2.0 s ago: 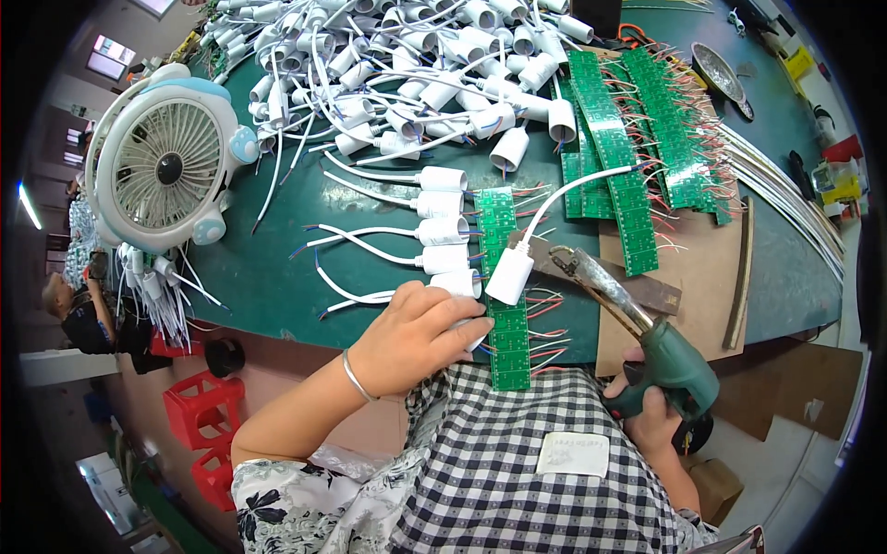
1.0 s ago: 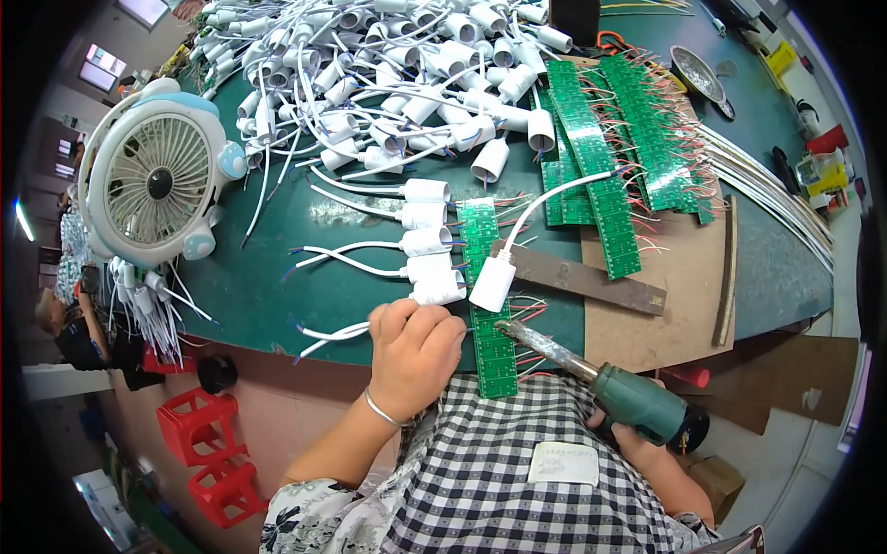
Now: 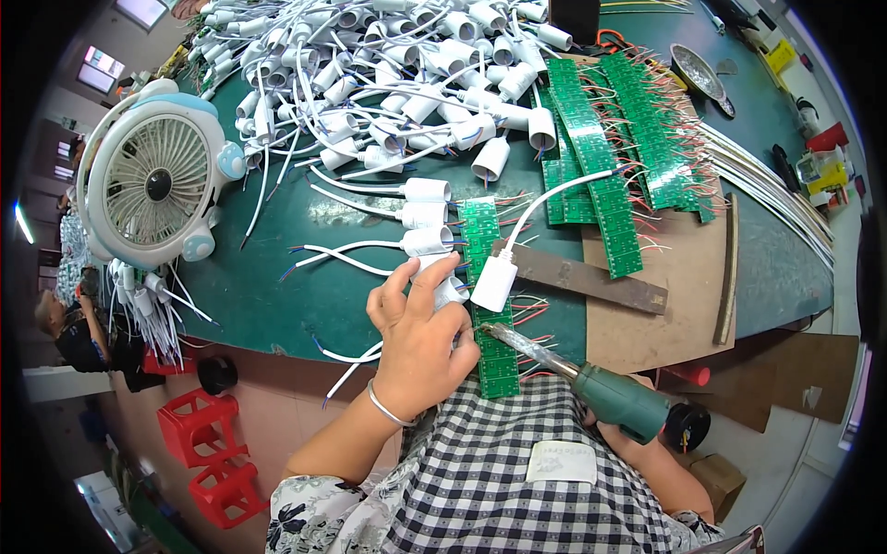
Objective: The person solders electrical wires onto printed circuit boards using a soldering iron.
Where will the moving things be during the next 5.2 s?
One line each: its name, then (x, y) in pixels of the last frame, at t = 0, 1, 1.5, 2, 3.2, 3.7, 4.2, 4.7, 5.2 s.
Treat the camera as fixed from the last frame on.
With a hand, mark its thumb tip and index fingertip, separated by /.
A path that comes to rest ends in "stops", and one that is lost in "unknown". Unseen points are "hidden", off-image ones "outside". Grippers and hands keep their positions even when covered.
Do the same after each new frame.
green soldering gun: (610, 396) (601, 399) (634, 393) (671, 351) (677, 364) (638, 406) (623, 412) (609, 409) (611, 408)
left hand: (458, 337)/(457, 334) (459, 335)/(460, 331) (460, 335)/(458, 330) (468, 338)/(467, 330) (379, 279)/(369, 228) (463, 363)/(463, 353) stops
right hand: (587, 415)/(589, 405) (580, 411)/(583, 404) (598, 412)/(593, 404) (650, 388)/(645, 339) (662, 400)/(657, 353) (614, 433)/(609, 413) (601, 437)/(598, 424) (589, 432)/(595, 409) (590, 434)/(591, 415)

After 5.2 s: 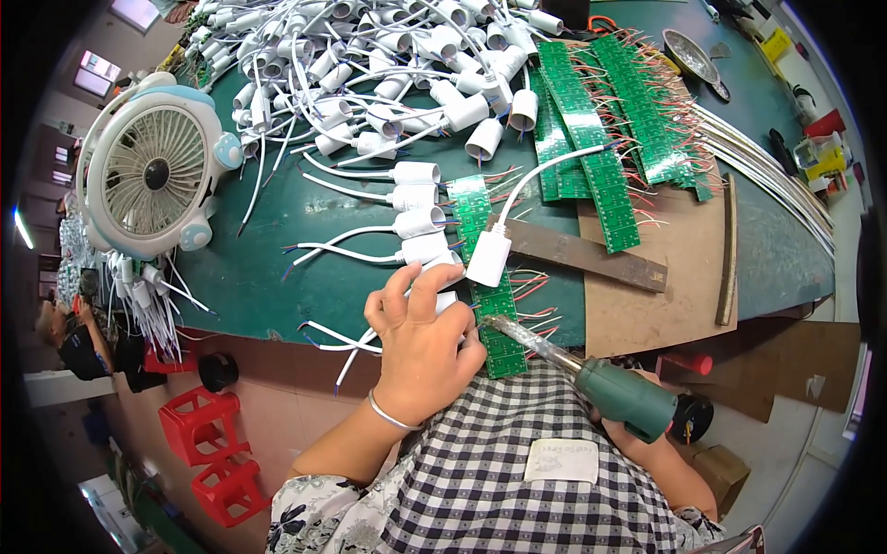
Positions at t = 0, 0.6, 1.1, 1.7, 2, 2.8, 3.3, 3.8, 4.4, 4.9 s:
green soldering gun: (614, 391) (625, 393) (613, 391) (629, 389) (632, 385) (664, 364) (671, 370) (675, 377) (664, 364) (669, 403)
white lamp socket with cable: hidden hidden hidden hidden hidden (438, 341) (438, 341) (438, 341) (438, 341) (483, 308)
white lamp socket with cable: hidden (467, 112) (467, 112) (467, 112) (467, 112) (464, 110) (446, 126) (448, 102) (422, 376) (441, 350)
right hand: (593, 417)/(593, 398) (601, 417)/(600, 404) (591, 415)/(593, 394) (598, 420)/(617, 378) (594, 424)/(614, 376) (652, 396)/(634, 350) (654, 406)/(647, 355) (661, 410)/(654, 358) (649, 396)/(640, 349) (649, 430)/(634, 388)

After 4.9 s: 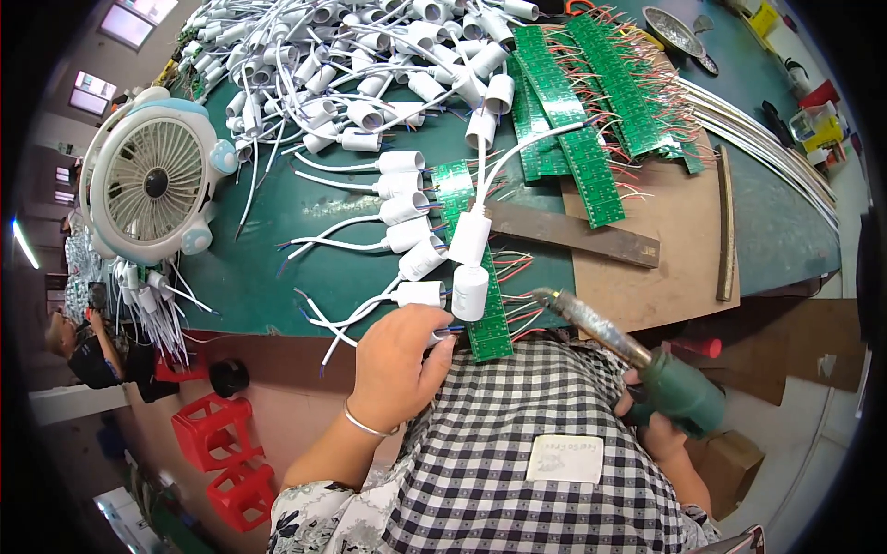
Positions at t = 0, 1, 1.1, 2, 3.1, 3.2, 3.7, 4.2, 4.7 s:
green soldering gun: (671, 384) (626, 389) (626, 389) (611, 390) (612, 382) (612, 382) (638, 370) (653, 350) (656, 358)
white lamp socket with cable: (470, 292) (449, 284) stops
left hand: (446, 341)/(442, 321) (458, 339)/(455, 334) (457, 338)/(455, 333) (460, 336)/(454, 333) (461, 337)/(459, 334) (461, 337)/(457, 335) (458, 338)/(455, 333) (341, 209)/(335, 196) (315, 109)/(311, 74)
right hand: (650, 413)/(633, 370) (600, 418)/(619, 375) (601, 418)/(614, 382) (593, 422)/(596, 396) (594, 414)/(595, 389) (592, 413)/(594, 389) (609, 397)/(604, 379) (635, 385)/(624, 341) (639, 393)/(629, 343)

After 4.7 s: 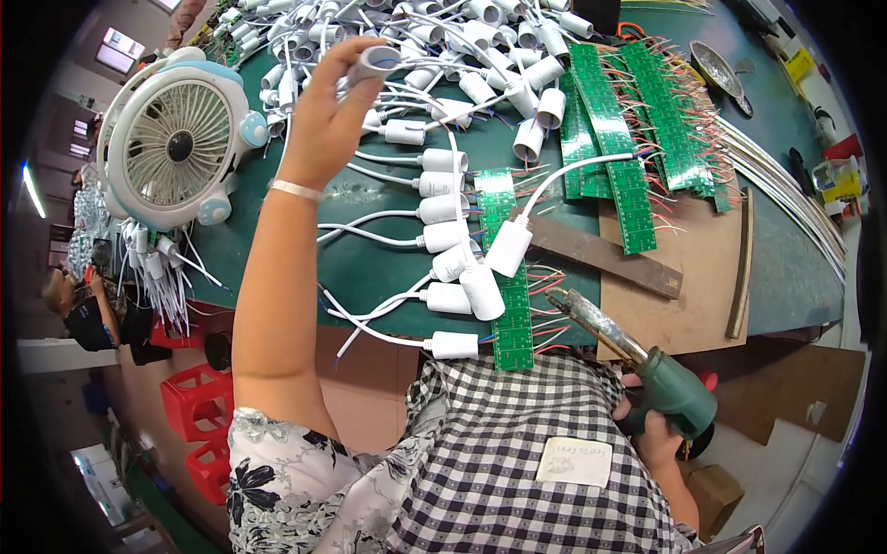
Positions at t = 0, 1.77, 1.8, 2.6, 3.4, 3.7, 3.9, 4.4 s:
green soldering gun: (668, 384) (627, 412) (630, 411) (635, 417) stops
white lamp socket with cable: (371, 64) (460, 362) (460, 362) (463, 364) (469, 362) stops
left hand: (378, 86)/(380, 50) (479, 357)/(481, 356) (479, 357)/(481, 356) (480, 360)/(480, 361) stops
right hand: (649, 415)/(643, 367) (607, 435)/(607, 417) (607, 435)/(608, 416) (608, 442)/(618, 414) (609, 445)/(610, 425) (615, 445)/(618, 421) stops

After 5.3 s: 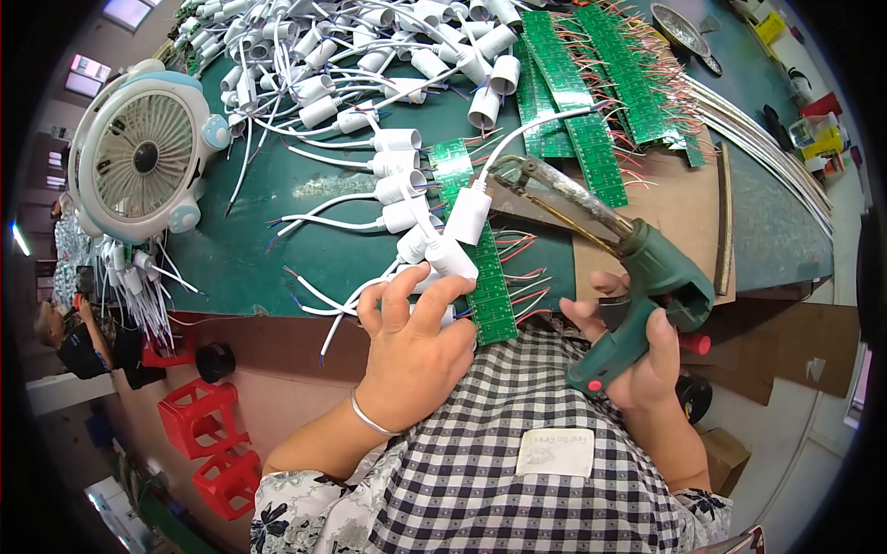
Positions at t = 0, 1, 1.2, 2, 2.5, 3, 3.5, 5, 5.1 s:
green soldering gun: (657, 270) (676, 218) (693, 232) (676, 198) (711, 223) (744, 259) (751, 269) (749, 255) (741, 240)
green circuit board strip: (473, 241) (473, 241) (471, 239) (241, 432) (46, 332) (127, 228) hidden hidden hidden
flat rusty metal bar: (575, 216) (575, 216) (575, 216) (575, 216) (575, 216) (575, 216) (575, 216) (557, 222) (514, 228)
white lamp socket with cable: (450, 259) (450, 259) (449, 260) (192, 389) hidden hidden hidden hidden hidden
left hand: (459, 342)/(458, 342) (459, 337)/(461, 328) (473, 342)/(486, 314) (139, 482)/(151, 446) unknown
right hand: (666, 308)/(618, 265) (677, 257)/(654, 196) (685, 266)/(674, 206) (669, 240)/(654, 188) (717, 255)/(693, 200) (746, 284)/(722, 231) (748, 302)/(733, 239) (749, 292)/(726, 234) (746, 275)/(724, 220)

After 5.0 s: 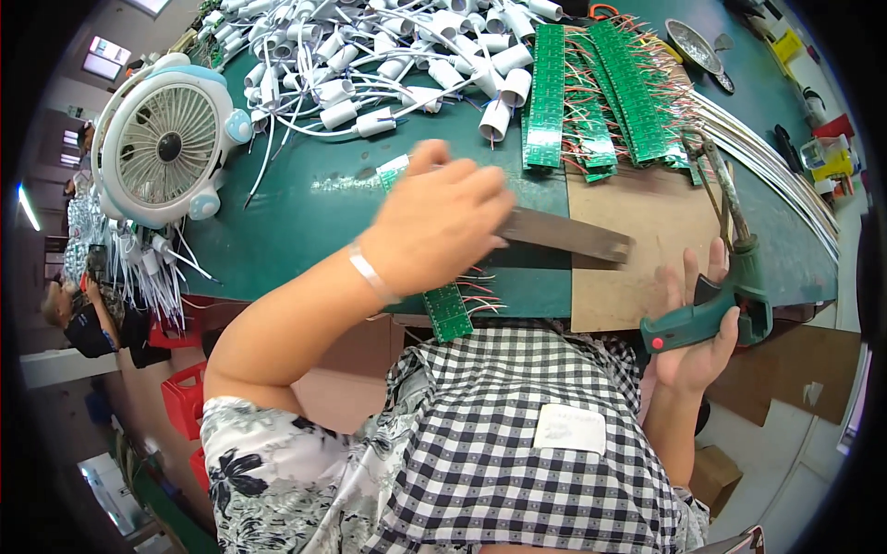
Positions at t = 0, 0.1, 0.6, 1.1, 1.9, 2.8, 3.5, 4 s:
green soldering gun: (741, 274) (735, 259) (722, 242) (724, 219) (717, 236) (732, 257) (722, 237) (725, 234)
flat rusty metal bar: (554, 233) (513, 237) (550, 232) (587, 230) (565, 233) stops
green circuit board strip: (427, 256) (427, 256) (465, 253) (508, 263) (517, 255) stops
heap of white lamp sockets with cables: (383, 51) (383, 51) (383, 51) (383, 51) (383, 51) (424, 49) (391, 49) (394, 53)
left hand: (487, 245)/(504, 207) (439, 249)/(456, 209) (471, 261)/(479, 220) (527, 265)/(529, 223) (305, 100)/(272, 57) (322, 5)/(320, 21) (358, 30)/(325, 21) (307, 135)/(296, 123)
right hand: (738, 310)/(721, 253) (737, 294)/(720, 239) (728, 278)/(703, 222) (735, 249)/(704, 200) (724, 263)/(701, 217) (734, 284)/(718, 249) (726, 262)/(704, 229) (732, 264)/(709, 224)

